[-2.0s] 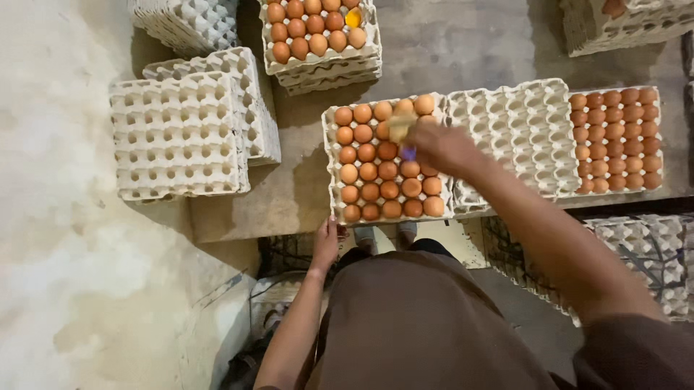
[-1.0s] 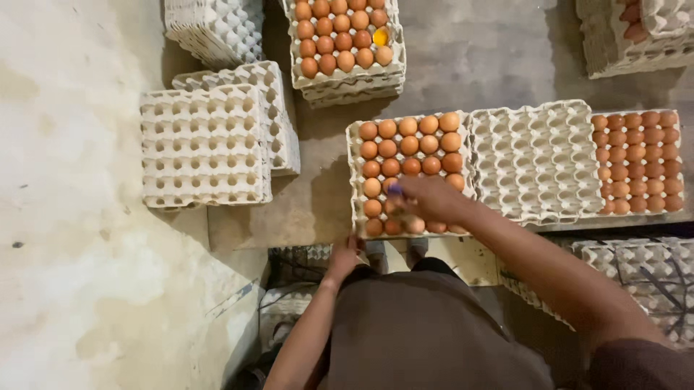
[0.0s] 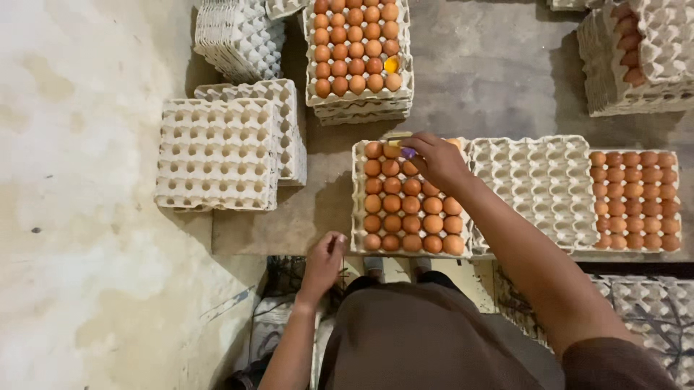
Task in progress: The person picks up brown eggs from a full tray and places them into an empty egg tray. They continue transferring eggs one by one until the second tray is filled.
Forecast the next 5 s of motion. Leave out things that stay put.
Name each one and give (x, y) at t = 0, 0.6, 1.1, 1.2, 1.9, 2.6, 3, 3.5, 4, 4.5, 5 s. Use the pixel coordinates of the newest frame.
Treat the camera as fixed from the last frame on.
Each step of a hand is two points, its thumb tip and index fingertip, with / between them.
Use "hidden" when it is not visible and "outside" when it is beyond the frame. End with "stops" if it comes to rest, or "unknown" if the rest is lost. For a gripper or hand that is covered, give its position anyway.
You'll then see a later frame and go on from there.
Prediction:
paintbrush with purple-tipped handle: (401, 147) (398, 208) (386, 227) (386, 237) (380, 226) (438, 216) (466, 164) (458, 251) (409, 142) (384, 199) (385, 243)
left hand: (339, 238)/(347, 243) (358, 286)/(359, 290) (349, 289)/(352, 292) (350, 288)/(351, 290) (338, 282)/(340, 290) (352, 265)/(355, 266) (347, 253)/(356, 253) (347, 252)/(358, 253) (351, 251)/(354, 249) stops
right hand: (406, 160)/(401, 149) (407, 199)/(408, 198) (397, 224)/(392, 224) (390, 247)/(387, 237) (392, 232)/(397, 230) (446, 228)/(443, 217) (473, 162)/(477, 160) (467, 257)/(464, 251) (420, 171)/(412, 158) (382, 182)/(376, 171) (383, 241)/(390, 236)

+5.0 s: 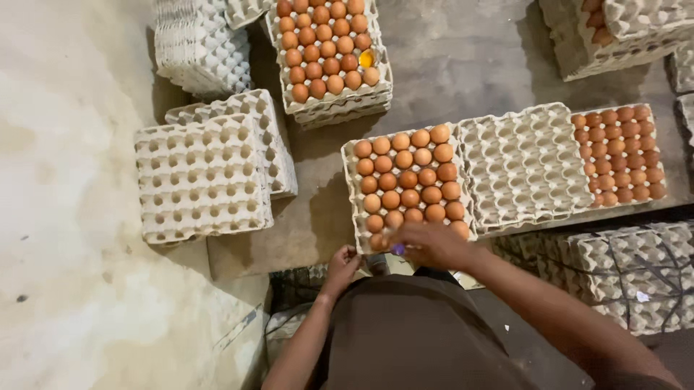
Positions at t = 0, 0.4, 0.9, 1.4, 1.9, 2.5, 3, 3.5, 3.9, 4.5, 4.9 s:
paintbrush with purple-tipped handle: (391, 241) (428, 138) (477, 220) (459, 145) (337, 215) (325, 213) (323, 200) stops
brown egg: (440, 134) (440, 134) (440, 134) (440, 134) (440, 134) (440, 134) (440, 134) (428, 133) (552, 110) (547, 122) (554, 117)
left hand: (360, 254)/(360, 255) (357, 254)/(357, 253) (365, 251)/(358, 245) (365, 253)/(357, 246) (361, 262)/(358, 252) (312, 282)/(314, 280) (330, 273)/(333, 270) (365, 276)/(361, 287) (421, 274)/(419, 273) (447, 270)/(445, 267) (445, 274)/(442, 272)
right hand: (391, 239)/(396, 233) (435, 144)/(437, 141) (479, 223)/(475, 220) (472, 166)/(463, 157) (347, 207)/(344, 190) (324, 201)/(328, 188) (429, 127)/(428, 110) (426, 137)/(432, 132) (542, 120)/(547, 104) (544, 131)/(542, 112) (549, 129)/(549, 108)

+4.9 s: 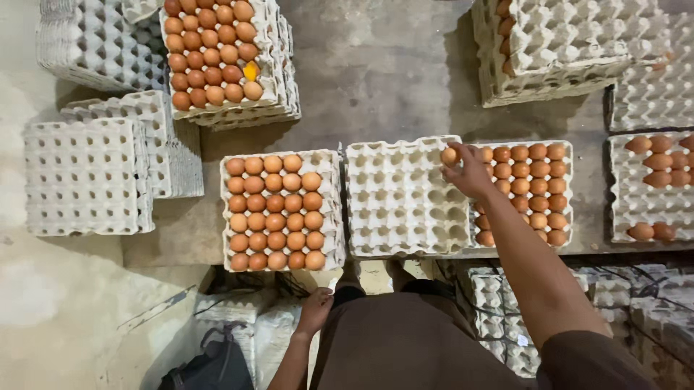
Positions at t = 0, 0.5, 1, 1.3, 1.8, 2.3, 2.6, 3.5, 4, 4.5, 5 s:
brown egg: (311, 181) (311, 181) (311, 181) (311, 181) (311, 181) (311, 181) (311, 181) (311, 182) (315, 181) (356, 199) (466, 181)
left hand: (333, 295)/(333, 292) (362, 241)/(366, 252) (362, 248)/(363, 251) (364, 244)/(363, 248) (361, 243)/(361, 248) (363, 244)/(359, 252) (363, 240)/(358, 251) (349, 282)/(349, 277) (321, 287)/(324, 279) (343, 285)/(342, 281) (373, 249)/(371, 253)
right hand: (443, 168)/(448, 145) (444, 167)/(451, 146) (445, 173)/(453, 153) (446, 170)/(455, 149) (441, 168)/(453, 146) (444, 170)/(454, 149) (445, 174)/(459, 148) (319, 196)/(306, 183) (322, 186)/(308, 178) (363, 204)/(359, 183) (457, 191)/(472, 173)

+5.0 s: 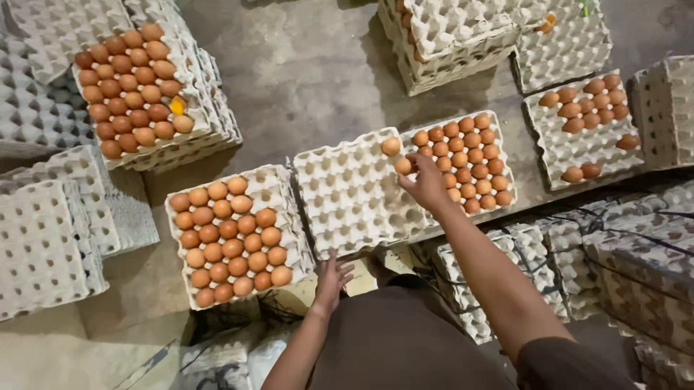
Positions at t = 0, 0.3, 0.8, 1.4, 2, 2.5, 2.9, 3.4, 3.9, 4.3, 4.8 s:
brown egg: (266, 218) (266, 218) (266, 218) (262, 222) (336, 206) (397, 182) stops
brown egg: (271, 236) (271, 236) (271, 236) (271, 236) (271, 236) (271, 236) (271, 236) (271, 236) (266, 238) (342, 216) (404, 197)
left hand: (333, 250)/(335, 256) (326, 254)/(331, 257) (327, 255)/(330, 254) (319, 291)/(325, 285) (325, 283)/(323, 280) (321, 258)/(325, 261) (323, 252)/(327, 256) (342, 267)/(333, 263) (328, 284)/(326, 277) (332, 279)/(330, 275) (324, 256)/(327, 260)
right hand: (397, 177)/(406, 156) (389, 174)/(399, 155) (380, 174)/(390, 158) (272, 227)/(256, 215) (341, 209)/(341, 193) (393, 191)/(403, 174) (394, 190)/(404, 173) (279, 247)/(274, 229) (266, 250)/(270, 229) (344, 219)/(340, 202) (396, 206)/(408, 188)

